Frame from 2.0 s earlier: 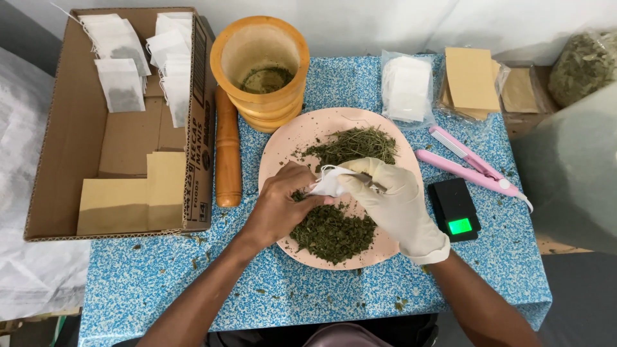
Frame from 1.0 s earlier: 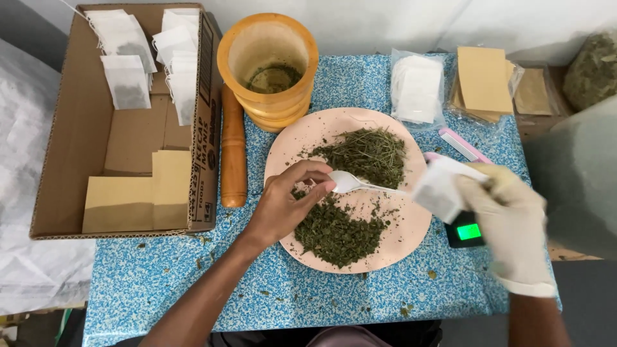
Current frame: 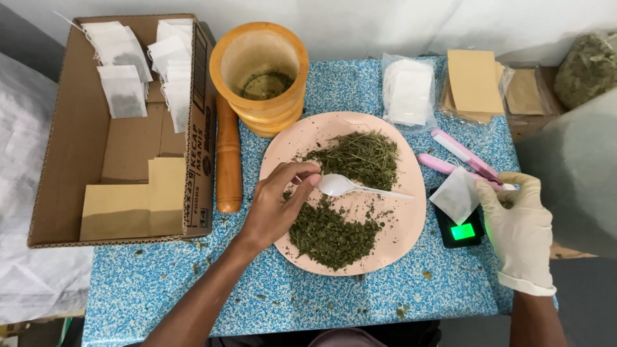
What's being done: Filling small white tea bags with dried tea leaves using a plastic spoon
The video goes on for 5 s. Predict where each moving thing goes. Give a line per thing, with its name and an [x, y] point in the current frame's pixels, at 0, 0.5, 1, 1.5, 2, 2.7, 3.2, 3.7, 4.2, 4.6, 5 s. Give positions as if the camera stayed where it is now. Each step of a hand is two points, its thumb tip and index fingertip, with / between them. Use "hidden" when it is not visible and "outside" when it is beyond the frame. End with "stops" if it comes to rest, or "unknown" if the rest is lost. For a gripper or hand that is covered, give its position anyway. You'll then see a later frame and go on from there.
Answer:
white filled tea bag: [456, 196] [461, 191] [354, 163] [247, 148] [162, 97] [183, 119] stops
black digital scale: [458, 216] [458, 216] [458, 216] [458, 216] [458, 216] [458, 216] [458, 215] [458, 213] [459, 212] [458, 210] [450, 201]
left hand: [315, 183]/[318, 168] [315, 182]/[319, 168] [321, 182]/[309, 149] [242, 151]/[230, 148] [150, 94]/[143, 98] [178, 128]/[157, 99] [161, 96]/[120, 56] [297, 171]/[297, 156] [289, 178]/[288, 164] stops
right hand: [479, 184]/[500, 183] [490, 176]/[507, 164] [378, 168]/[374, 158] [242, 126]/[237, 121] [169, 73]/[172, 80] [157, 87]/[160, 89] [197, 86]/[208, 87] [394, 180]/[399, 165] [448, 211]/[478, 181] [442, 220]/[488, 187] [432, 214]/[473, 180]

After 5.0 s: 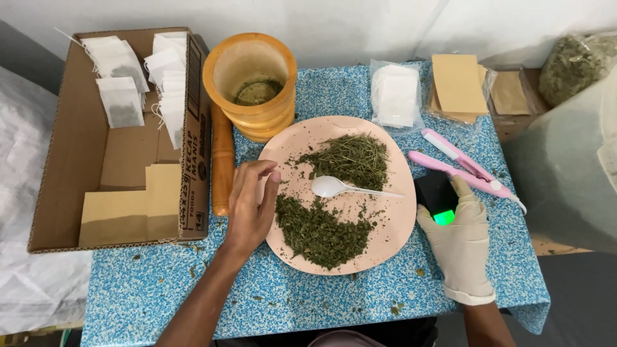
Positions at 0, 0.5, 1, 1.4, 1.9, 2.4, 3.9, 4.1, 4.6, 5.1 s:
pack of brown paper pouches: [459, 87] [459, 87] [459, 87] [459, 87] [450, 72] stops
pink heat sealer: [464, 170] [464, 170] [464, 170] [464, 170] [464, 170] [458, 157] [450, 154] [435, 175] stops
right hand: [419, 210]/[456, 176] [422, 201]/[452, 166] [467, 181]/[475, 161] [466, 126]/[482, 82] [458, 111]/[469, 72] [456, 142]/[461, 128] [462, 142]/[467, 131] [422, 147]/[432, 131] [401, 157]/[402, 143] [401, 134]/[399, 123]

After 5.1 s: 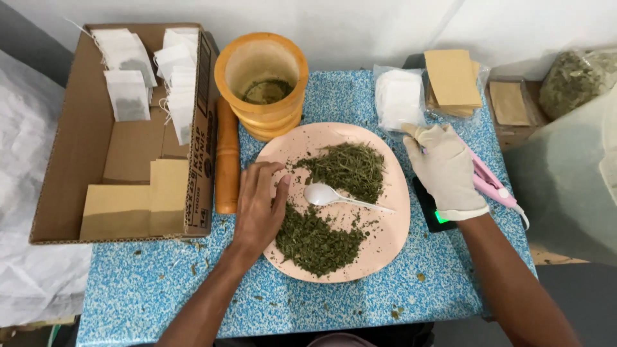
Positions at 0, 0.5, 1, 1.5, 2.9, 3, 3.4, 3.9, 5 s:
white drawstring tea bag: hidden hidden [406, 116] [382, 142] [313, 178] [315, 175] [317, 182] [316, 183] [316, 213]
left hand: [287, 180]/[285, 171] [285, 177]/[283, 169] [286, 177]/[284, 169] [289, 176]/[288, 161] [321, 178]/[318, 174] [317, 174]/[319, 172] [317, 176]/[323, 174] [318, 179]/[320, 180] [332, 198]/[332, 167]
right hand: [406, 140]/[404, 129] [402, 129]/[411, 134] [406, 128]/[405, 126] [402, 146]/[403, 142] [332, 180]/[318, 184] [335, 177]/[321, 179] [326, 178]/[327, 173] [339, 182]/[330, 183] [323, 194]/[321, 190]

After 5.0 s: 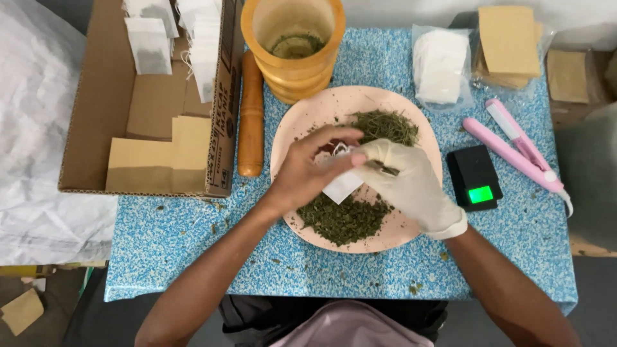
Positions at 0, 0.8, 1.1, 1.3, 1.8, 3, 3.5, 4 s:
white drawstring tea bag: [341, 181] [357, 158] [353, 158] [347, 160] [347, 152] [357, 161] [358, 160] [353, 155]
left hand: [361, 166]/[363, 132] [344, 142]/[350, 138] [324, 125]/[328, 99] [355, 153]/[362, 109] [360, 174]/[355, 122] [361, 177]/[367, 138] [356, 162]/[364, 149] [349, 155]/[357, 146]
right hand: [350, 161]/[349, 157] [375, 138]/[377, 136] [374, 140]/[372, 134] [365, 150]/[362, 140] [372, 151]/[356, 146] [371, 154]/[368, 147] [375, 151]/[369, 144] [371, 157]/[357, 141]

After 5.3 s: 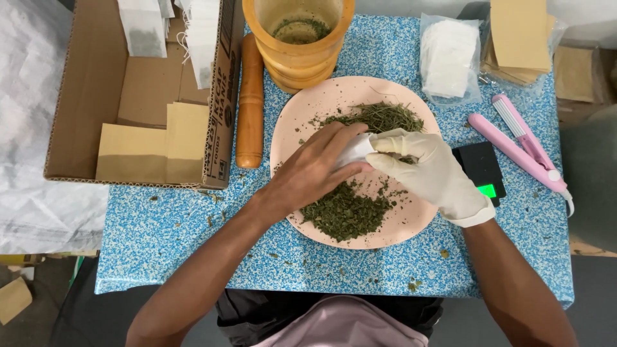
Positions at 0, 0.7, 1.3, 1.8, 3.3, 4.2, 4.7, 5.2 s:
white drawstring tea bag: [355, 150] [340, 130] [325, 130] [329, 134] [341, 145] [335, 138] stops
white plastic spoon: hidden [367, 163] [394, 132] [431, 110] [412, 140] [395, 137] [365, 157] [365, 167]
left hand: [364, 168]/[370, 124] [353, 148]/[347, 108] [338, 145]/[328, 104] [341, 151]/[333, 111] [351, 165]/[346, 125] [346, 161]/[337, 112] [341, 157]/[337, 114] [345, 162]/[338, 112]
right hand: [372, 158]/[366, 142] [380, 174]/[385, 172] [409, 150]/[402, 133] [458, 116]/[439, 111] [444, 110]/[435, 124] [425, 134]/[413, 164] [393, 146]/[379, 148] [386, 146]/[376, 151]

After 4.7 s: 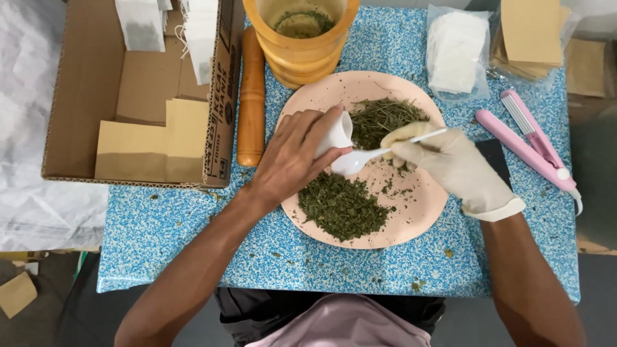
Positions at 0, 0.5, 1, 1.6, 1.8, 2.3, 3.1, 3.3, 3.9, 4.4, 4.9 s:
white drawstring tea bag: [335, 134] [335, 135] [333, 133] [336, 137] [339, 141] [338, 137] [329, 127] [327, 129] [330, 130] [338, 143] [344, 155]
white plastic spoon: [369, 155] [369, 165] [366, 162] [408, 129] [394, 125] [371, 144] [350, 143] [349, 157] [370, 162] [415, 133] [391, 137]
left hand: [344, 155]/[341, 111] [349, 160]/[342, 109] [349, 159]/[338, 105] [351, 166]/[338, 110] [352, 168]/[344, 113] [356, 165]/[339, 108] [347, 152]/[333, 96] [347, 153]/[332, 98] [349, 156]/[336, 98] [352, 176]/[343, 113] [358, 185]/[351, 125]
right hand: [398, 144]/[383, 146] [391, 144]/[380, 149] [386, 142]/[375, 150] [446, 110]/[434, 115] [428, 107]/[411, 112] [384, 147]/[383, 151] [368, 135]/[356, 133] [370, 146]/[355, 146] [391, 139]/[379, 141] [451, 107]/[439, 119] [426, 115]/[411, 122]

